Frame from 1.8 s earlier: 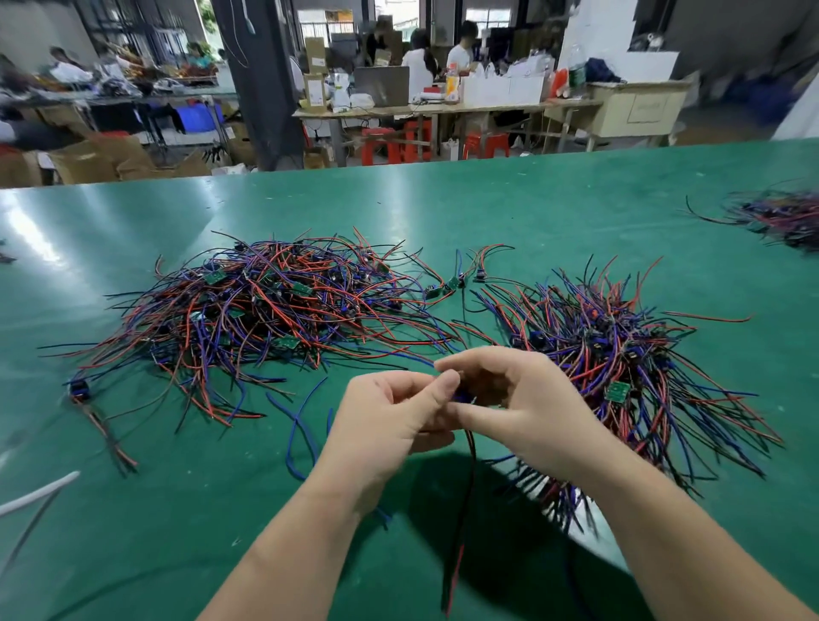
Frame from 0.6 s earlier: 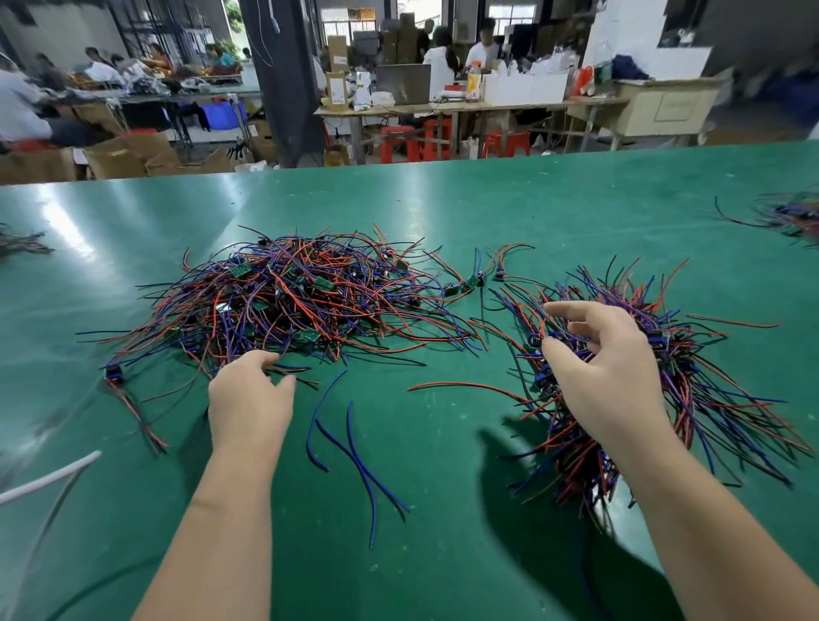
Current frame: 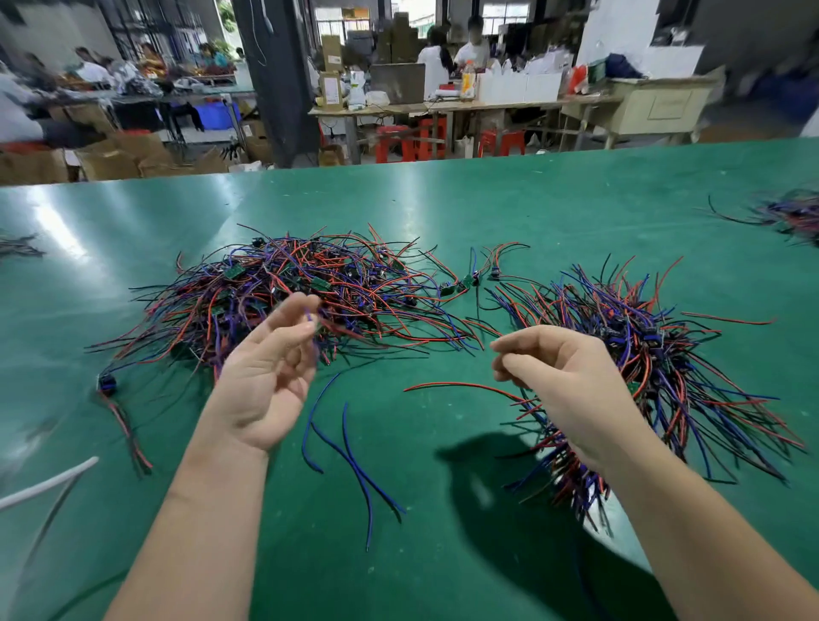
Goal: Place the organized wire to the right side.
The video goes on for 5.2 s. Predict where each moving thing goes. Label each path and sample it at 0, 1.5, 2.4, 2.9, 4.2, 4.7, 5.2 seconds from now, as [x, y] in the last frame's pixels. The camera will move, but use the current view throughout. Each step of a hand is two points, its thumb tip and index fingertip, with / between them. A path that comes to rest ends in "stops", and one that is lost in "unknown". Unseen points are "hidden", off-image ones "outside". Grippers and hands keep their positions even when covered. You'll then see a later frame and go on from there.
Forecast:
small circuit board with red, black and blue wires: [308, 319] [446, 369] [501, 419] [502, 441] [486, 389] [506, 469] [464, 398]
left hand: [319, 329]/[310, 298] [474, 378]/[457, 351] [517, 436]/[497, 436] [515, 463]/[485, 446] [515, 403]/[490, 400] [519, 506]/[491, 478] [467, 382]/[463, 395]
right hand: [505, 362]/[491, 353] [470, 365]/[463, 357] [506, 341]/[507, 356] [644, 281]/[605, 288] [471, 371]/[485, 382] [578, 294]/[584, 317] [442, 416]/[440, 375]

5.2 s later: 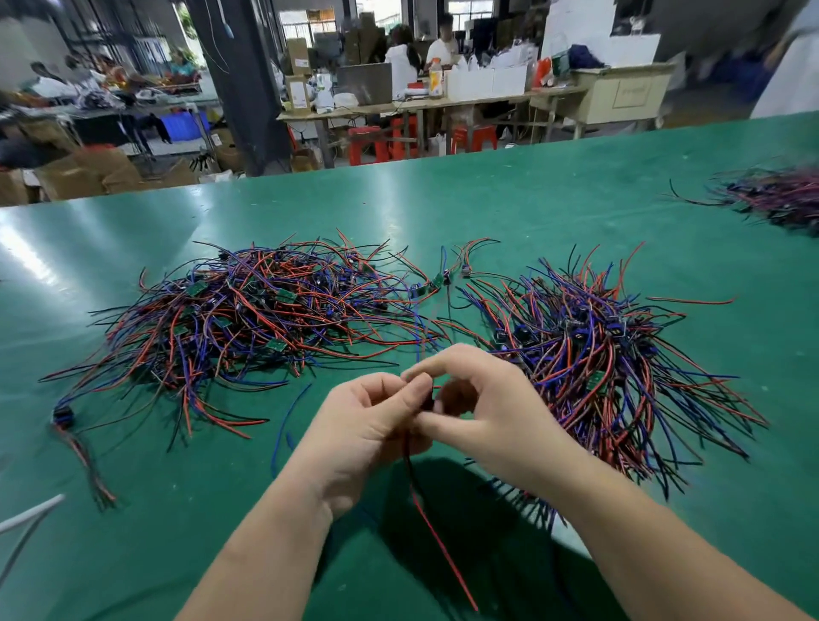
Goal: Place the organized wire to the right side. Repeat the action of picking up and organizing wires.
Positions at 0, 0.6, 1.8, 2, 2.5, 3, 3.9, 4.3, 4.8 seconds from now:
small circuit board with red, black and blue wires: hidden hidden [433, 353] [453, 336] [463, 379] [474, 442] [430, 362] [451, 397] [458, 428]
left hand: [427, 384]/[426, 398] [279, 390]/[257, 370] [511, 421]/[532, 398] [436, 378]/[422, 319] [474, 407]/[477, 414] [508, 469]/[478, 465] [451, 382]/[429, 388] [439, 368]/[446, 392] [482, 449]/[459, 446]
right hand: [406, 421]/[401, 379] [537, 318]/[537, 276] [436, 363]/[429, 349] [498, 314]/[479, 307] [470, 341]/[457, 330] [591, 261]/[563, 283] [442, 350]/[417, 351] [446, 364]/[432, 382] [483, 327]/[487, 347]

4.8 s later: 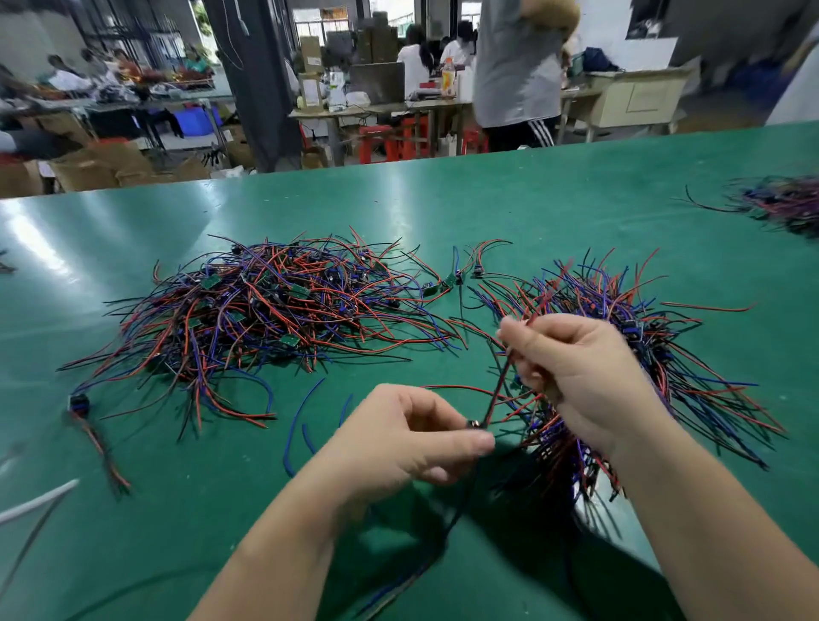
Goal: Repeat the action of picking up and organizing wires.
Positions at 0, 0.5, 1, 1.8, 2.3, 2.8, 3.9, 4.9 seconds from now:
small circuit board with red, black and blue wires: [475, 428] [410, 439] [474, 336] hidden hidden hidden hidden hidden
small circuit board with red, black and blue wires: hidden hidden hidden [208, 377] [275, 280] [534, 288] [457, 384] [453, 447]
left hand: [500, 448]/[475, 445] [429, 475]/[405, 453] [411, 354]/[415, 375] [202, 364]/[208, 376] [309, 300]/[317, 313] [496, 411]/[490, 428] [456, 369]/[467, 378] [452, 435]/[486, 437]
right hand: [503, 327]/[504, 347] [592, 271]/[568, 281] [467, 355]/[474, 326] [522, 326]/[533, 282] [498, 351]/[482, 337] [545, 288]/[494, 292] [465, 363]/[451, 367] [573, 283]/[575, 301]

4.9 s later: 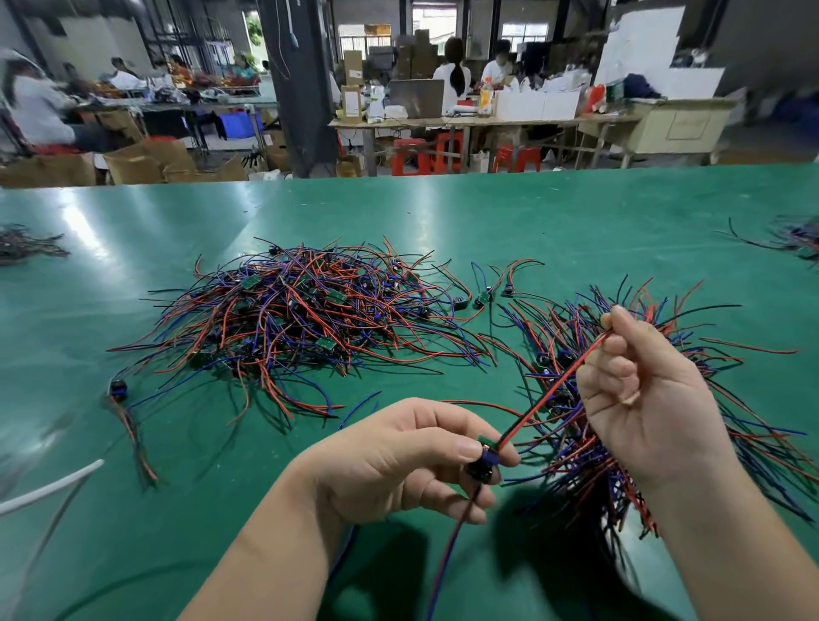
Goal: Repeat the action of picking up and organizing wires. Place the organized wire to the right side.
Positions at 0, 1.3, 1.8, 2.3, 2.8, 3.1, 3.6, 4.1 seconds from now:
small circuit board with red, black and blue wires: [484, 464] [502, 427] [477, 451] [496, 385] hidden hidden hidden hidden
small circuit board with red, black and blue wires: hidden hidden hidden hidden hidden hidden [413, 332] [538, 320]
left hand: [486, 451]/[520, 457] [520, 418]/[508, 421] [513, 434]/[487, 440] [465, 368]/[484, 402] [301, 385]/[289, 353] [301, 352]/[283, 351] [404, 342]/[431, 321] [498, 406]/[505, 439]
right hand: [614, 312]/[615, 330] [494, 383]/[492, 388] [674, 319]/[673, 320] [474, 399]/[479, 378] [594, 333]/[602, 293] [581, 342]/[579, 304] [481, 394]/[457, 395] [533, 350]/[504, 338]

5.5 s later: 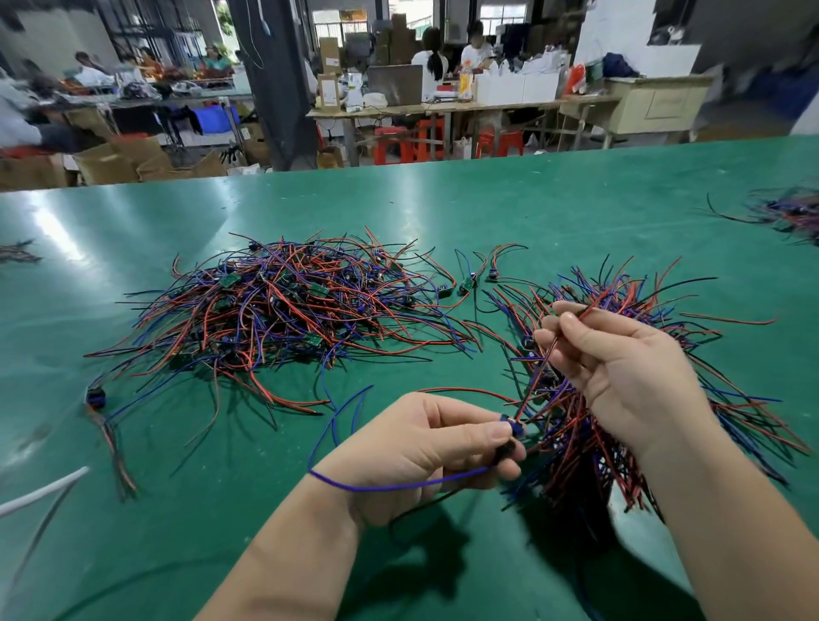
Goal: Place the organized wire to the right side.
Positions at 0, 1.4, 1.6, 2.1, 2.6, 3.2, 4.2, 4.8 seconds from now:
small circuit board with red, black and blue wires: [508, 435] [523, 367] [497, 397] [516, 440] [473, 388] [633, 330] hidden hidden
small circuit board with red, black and blue wires: hidden hidden hidden hidden hidden hidden [458, 350] [481, 305]
left hand: [514, 437]/[525, 443] [484, 369]/[473, 341] [501, 396]/[503, 405] [523, 451]/[509, 449] [461, 382]/[464, 394] [294, 388]/[283, 374] [541, 481]/[525, 481] [392, 380]/[386, 381]
right hand: [554, 320]/[547, 311] [523, 337]/[523, 339] [492, 362]/[484, 362] [590, 291]/[592, 304] [451, 403]/[459, 380] [600, 321]/[611, 307] [485, 387]/[470, 349] [521, 336]/[510, 302]

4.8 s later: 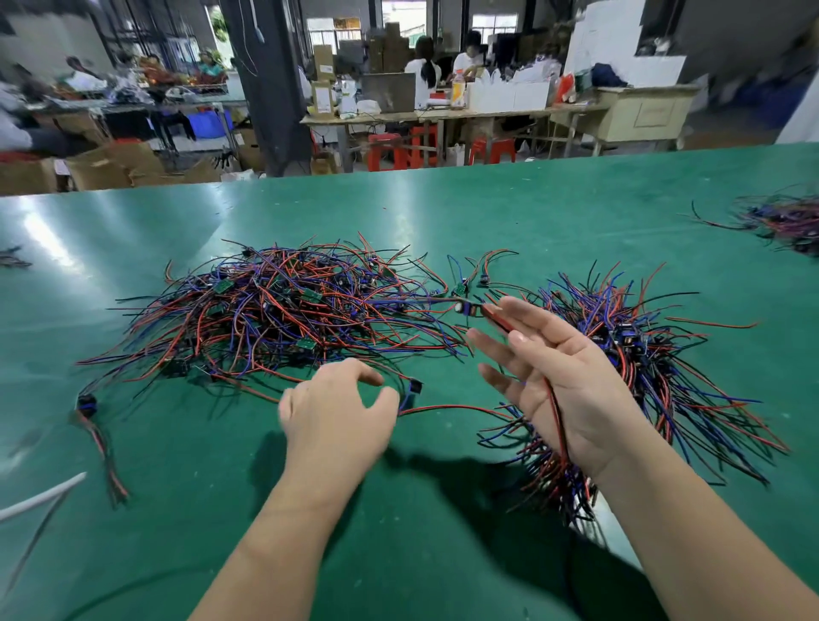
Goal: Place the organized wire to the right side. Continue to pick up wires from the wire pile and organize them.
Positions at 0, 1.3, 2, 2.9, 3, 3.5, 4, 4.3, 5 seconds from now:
small circuit board with red, black and blue wires: [470, 309] [494, 440] [445, 357] [485, 430] [500, 452] [460, 398] hidden hidden hidden
small circuit board with red, black and blue wires: [409, 392] hidden hidden hidden hidden hidden [396, 410] [385, 324] [475, 373]
left hand: [383, 383]/[377, 384] [511, 458]/[490, 448] [438, 356]/[433, 353] [501, 431]/[492, 442] [515, 467]/[497, 474] [462, 390]/[461, 410] [412, 394]/[399, 375] [388, 332]/[393, 323] [475, 388]/[498, 399]
right hand: [509, 339]/[497, 305] [537, 321]/[540, 325] [444, 399]/[446, 361] [502, 337]/[501, 359] [542, 310]/[539, 325] [438, 422]/[439, 387] [597, 309]/[609, 271] [502, 359]/[481, 345] [486, 352]/[471, 355]

